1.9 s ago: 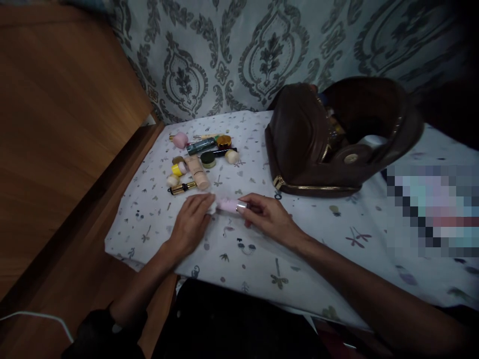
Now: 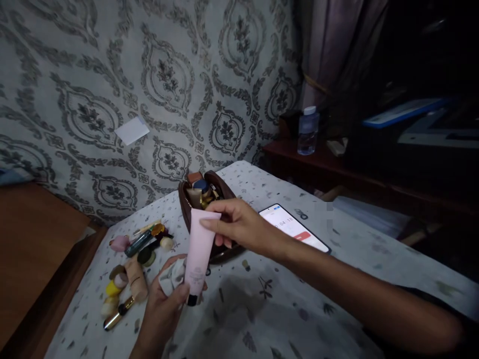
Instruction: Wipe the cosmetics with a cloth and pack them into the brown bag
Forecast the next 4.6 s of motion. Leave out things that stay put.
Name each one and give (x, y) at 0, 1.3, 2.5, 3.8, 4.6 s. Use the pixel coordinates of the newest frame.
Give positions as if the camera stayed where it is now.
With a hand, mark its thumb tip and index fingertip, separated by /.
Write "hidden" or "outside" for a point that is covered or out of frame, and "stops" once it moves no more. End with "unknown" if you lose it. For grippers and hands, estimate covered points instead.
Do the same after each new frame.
pink cosmetic tube: (199, 253) (198, 204) (201, 203) (197, 198) (197, 198)
small white cloth: (172, 278) (185, 285) (187, 286) (155, 288) (151, 284)
left hand: (186, 280)/(188, 259) (197, 280)/(195, 276) (197, 282)/(197, 277) (160, 287)/(164, 285) (155, 284)/(158, 278)
right hand: (199, 220)/(201, 225) (197, 192)/(198, 195) (201, 192)/(199, 195) (154, 245)/(160, 240) (154, 242)/(151, 240)

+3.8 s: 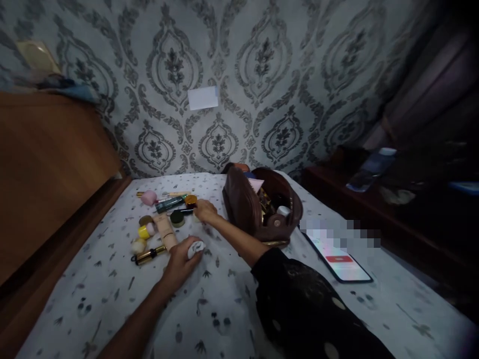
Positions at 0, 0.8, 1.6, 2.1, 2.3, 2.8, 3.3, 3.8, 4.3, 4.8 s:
small white cloth: (195, 248) (193, 244) (210, 265) (169, 270) (166, 273) (154, 261) (182, 257) (171, 282) (193, 282) (171, 290)
black tube with silver cap: (185, 211) (181, 209) (179, 265) (190, 270) (190, 273) (186, 276) (196, 259) (184, 284) (175, 292) (181, 291)
left hand: (203, 249)/(203, 249) (199, 245)/(200, 241) (213, 269)/(210, 257) (174, 271)/(172, 267) (169, 275)/(169, 270) (163, 244)/(157, 256) (196, 243)/(191, 245) (174, 296)/(175, 288) (197, 288)/(195, 272) (172, 295)/(172, 283)
right hand: (189, 212)/(193, 209) (191, 209)/(186, 205) (207, 270)/(213, 275) (208, 272)/(205, 269) (207, 275)/(207, 272) (200, 290)/(206, 288) (208, 275)/(207, 282) (204, 283)/(197, 268) (202, 290)/(201, 291) (199, 294)/(200, 294)

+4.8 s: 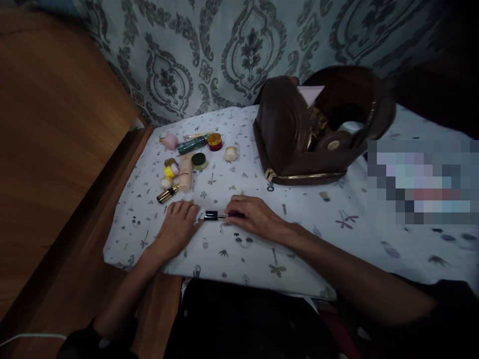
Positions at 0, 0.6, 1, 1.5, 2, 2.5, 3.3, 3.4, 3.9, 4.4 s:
small white cloth: (200, 215) (179, 222) (198, 217) (186, 227) (175, 219) (191, 230) (207, 221) (205, 208) (227, 201) (228, 245)
black tube with silver cap: (207, 215) (202, 219) (208, 222) (202, 225) (198, 231) (205, 228) (230, 205) (232, 212) (231, 213) (228, 206)
left hand: (201, 219)/(200, 211) (182, 222)/(178, 224) (202, 218)/(197, 213) (186, 232)/(187, 221) (179, 221)/(181, 207) (194, 235)/(190, 228) (204, 217)/(208, 209) (202, 204)/(206, 195) (226, 205)/(233, 199) (235, 233)/(233, 225)
right hand: (225, 219)/(226, 219) (224, 221)/(222, 218) (224, 222)/(220, 221) (225, 226)/(224, 224) (223, 225)/(218, 224) (222, 227)/(218, 225) (242, 180)/(236, 183) (240, 182)/(234, 186) (241, 183)/(236, 189) (239, 184)/(230, 188)

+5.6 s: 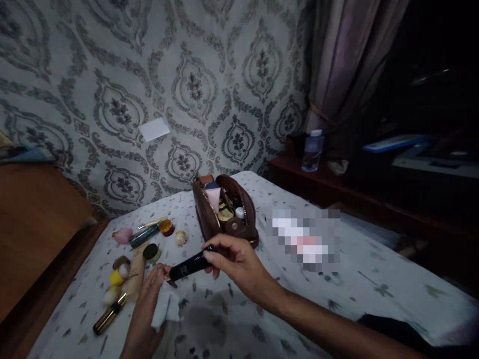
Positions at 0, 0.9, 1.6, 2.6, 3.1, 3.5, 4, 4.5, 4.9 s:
small white cloth: (165, 307) hidden hidden hidden hidden (164, 279) (156, 284) (143, 274) (132, 266)
black tube with silver cap: (189, 266) (223, 175) hidden hidden (213, 186) hidden hidden hidden hidden
left hand: (163, 268)/(165, 267) (212, 189)/(208, 193) (211, 187)/(206, 190) (212, 187)/(208, 190) (193, 192)/(189, 199) (167, 249)/(166, 259) (157, 300)/(163, 285) (132, 240)/(137, 235) (145, 238)/(144, 231)
right hand: (203, 254)/(202, 255) (223, 164)/(223, 172) (210, 189)/(211, 189) (219, 190)/(213, 187) (218, 194)/(213, 187) (216, 193)/(207, 186) (176, 238)/(174, 241) (160, 294)/(156, 298) (165, 293)/(161, 296)

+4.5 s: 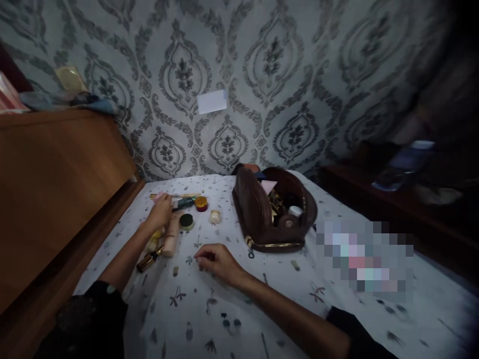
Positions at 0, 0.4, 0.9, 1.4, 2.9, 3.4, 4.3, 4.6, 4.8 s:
small white cloth: (184, 238) (176, 228) (167, 216) (174, 292) hidden (208, 279) (184, 278) (172, 280) (173, 276)
dark green bottle: (182, 203) (185, 201) (181, 207) (201, 285) (209, 285) (207, 286) (206, 286) (200, 285) (201, 286)
left hand: (172, 205)/(176, 202) (180, 207)/(179, 201) (171, 222)/(173, 210) (179, 301)/(183, 271) (200, 279)/(210, 286) (186, 299)/(216, 269) (187, 275)/(184, 276) (171, 267)/(169, 285) (174, 270)/(171, 283)
right hand: (198, 260)/(194, 262) (204, 262)/(200, 262) (206, 246)/(205, 234) (217, 294)/(211, 274) (222, 292)/(217, 283) stops

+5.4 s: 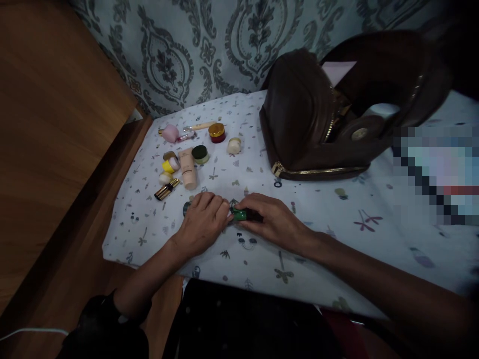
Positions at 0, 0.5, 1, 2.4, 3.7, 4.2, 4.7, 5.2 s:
small white cloth: (230, 211) (231, 217) (199, 216) (188, 225) (182, 241) (229, 231) (179, 245) (218, 247)
dark green bottle: (221, 212) (221, 214) (220, 223) (217, 231) (214, 241) (214, 239) (212, 242) (221, 249)
left hand: (233, 212)/(226, 209) (233, 217)/(230, 213) (200, 214)/(200, 214) (188, 220)/(190, 227) (183, 236)/(188, 238) (229, 232)/(221, 234) (181, 242)/(184, 239) (231, 259)/(214, 246)
right hand: (239, 219)/(235, 214) (234, 224)/(238, 220) (235, 232)/(237, 225) (234, 242)/(234, 232) (233, 246)/(231, 236) (233, 241)/(234, 237) (232, 246)/(228, 232) (236, 252)/(230, 243)

